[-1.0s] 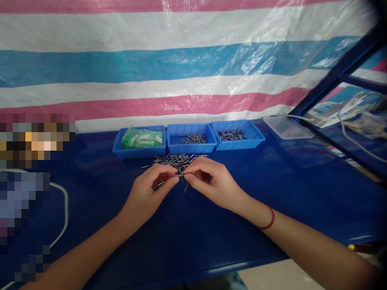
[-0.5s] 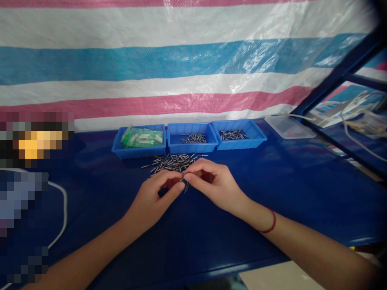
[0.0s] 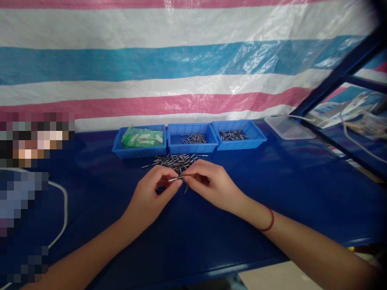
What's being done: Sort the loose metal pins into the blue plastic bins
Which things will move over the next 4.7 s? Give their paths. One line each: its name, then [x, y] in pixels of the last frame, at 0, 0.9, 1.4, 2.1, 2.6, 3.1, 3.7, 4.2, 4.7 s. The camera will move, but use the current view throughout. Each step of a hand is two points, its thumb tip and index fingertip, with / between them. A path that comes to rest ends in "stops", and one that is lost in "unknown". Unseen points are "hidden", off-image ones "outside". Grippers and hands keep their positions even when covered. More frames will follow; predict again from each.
metal pin: hidden hidden hidden [180, 177] [177, 176] [182, 178] [177, 181] [211, 130] hidden
left hand: [178, 183]/[177, 181] [172, 181]/[171, 180] [170, 180]/[172, 178] [173, 178]/[172, 179] [174, 180]/[176, 180] [179, 183]/[183, 187] [181, 183]/[180, 182] [176, 181]/[177, 170] [184, 192]/[179, 185]
right hand: [186, 181]/[182, 182] [208, 148]/[206, 157] [195, 166]/[200, 177] [190, 173]/[190, 180] [186, 179]/[182, 179] [186, 182]/[187, 181] [186, 181]/[183, 179] [214, 141]/[208, 143] [219, 136]/[210, 141]

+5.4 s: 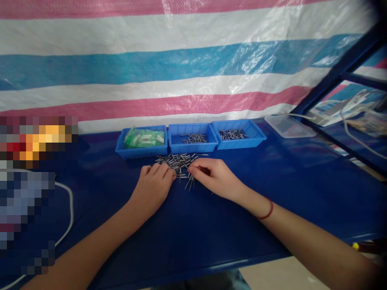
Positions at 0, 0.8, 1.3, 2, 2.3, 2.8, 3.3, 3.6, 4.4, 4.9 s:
metal pin: hidden hidden hidden hidden [180, 177] [180, 176] [181, 174] [181, 173] [222, 132] hidden
left hand: [174, 177]/[173, 179] [177, 177]/[176, 176] [176, 177]/[177, 178] [171, 183]/[172, 180] [173, 178]/[172, 178] [178, 179]/[175, 176] [176, 176]/[175, 175] [176, 178]/[176, 175] [165, 175]/[163, 175] [160, 189]/[156, 190]
right hand: [190, 170]/[192, 178] [185, 179]/[179, 179] [189, 175]/[187, 174] [235, 126]/[237, 117] [200, 160]/[196, 155] [186, 179]/[181, 181] [187, 177]/[181, 182] [188, 178]/[184, 180] [226, 133]/[224, 141] [211, 148]/[209, 142]

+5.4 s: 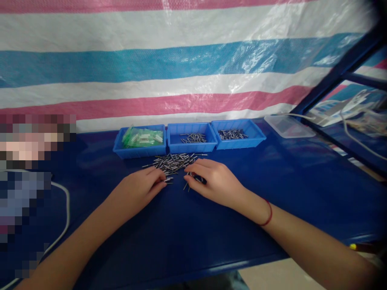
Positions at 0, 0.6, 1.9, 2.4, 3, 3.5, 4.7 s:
metal pin: [168, 180] [179, 180] [192, 167] [221, 133] hidden hidden hidden
left hand: [164, 184]/[164, 185] [177, 182]/[175, 179] [175, 185]/[176, 179] [161, 184]/[162, 187] [176, 181]/[177, 183] [183, 185]/[184, 185] [162, 184]/[159, 184]
right hand: [188, 178]/[185, 175] [182, 187]/[181, 191] [193, 167]/[198, 176] [222, 136]/[222, 132] [183, 181]/[184, 181] [187, 181]/[188, 184] [232, 127]/[225, 130]

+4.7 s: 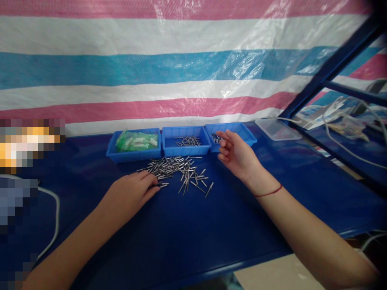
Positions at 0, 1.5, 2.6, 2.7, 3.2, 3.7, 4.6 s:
metal pin: hidden [175, 187] [225, 126] hidden hidden hidden hidden
left hand: [157, 188]/[154, 188] [176, 191]/[178, 191] [160, 188]/[159, 181] [159, 189]/[158, 185] [156, 185]/[160, 183] [168, 189]/[176, 167] [171, 183]/[170, 181]
right hand: [225, 131]/[219, 134] [178, 188]/[177, 188] [222, 133]/[219, 137] [227, 131]/[222, 135] [197, 157]/[194, 165] [179, 190]/[176, 188] [179, 185]/[175, 188]

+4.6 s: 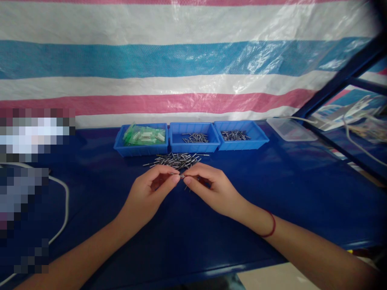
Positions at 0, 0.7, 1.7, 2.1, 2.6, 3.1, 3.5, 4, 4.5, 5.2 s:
metal pin: hidden hidden hidden hidden hidden hidden hidden [177, 174] [182, 179] [183, 176]
left hand: [178, 179]/[178, 177] [178, 180]/[180, 176] [157, 182]/[155, 186] [182, 183]/[179, 189] [185, 188]/[185, 190] [180, 184]/[179, 182] [168, 176]/[169, 172] [170, 176]/[168, 176] [178, 179]/[176, 169] [177, 179]/[179, 177]
right hand: [186, 181]/[182, 184] [192, 174]/[194, 183] [208, 151]/[205, 156] [185, 184]/[181, 180] [188, 182]/[185, 183] [190, 182]/[187, 186] [235, 127]/[226, 132] [194, 164]/[192, 168] [185, 185]/[182, 187] [186, 183]/[183, 184]

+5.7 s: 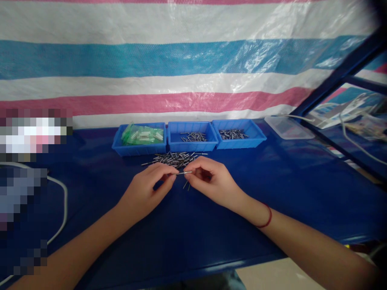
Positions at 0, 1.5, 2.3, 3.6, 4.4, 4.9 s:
left hand: [173, 178]/[178, 176] [169, 175]/[171, 172] [182, 182]/[185, 181] [170, 175]/[171, 173] [176, 176]/[178, 178] [180, 181]/[181, 179]
right hand: [188, 177]/[186, 177] [196, 159]/[193, 165] [185, 178]/[182, 177] [218, 138]/[207, 146] [187, 174]/[184, 171] [187, 179]/[181, 175]

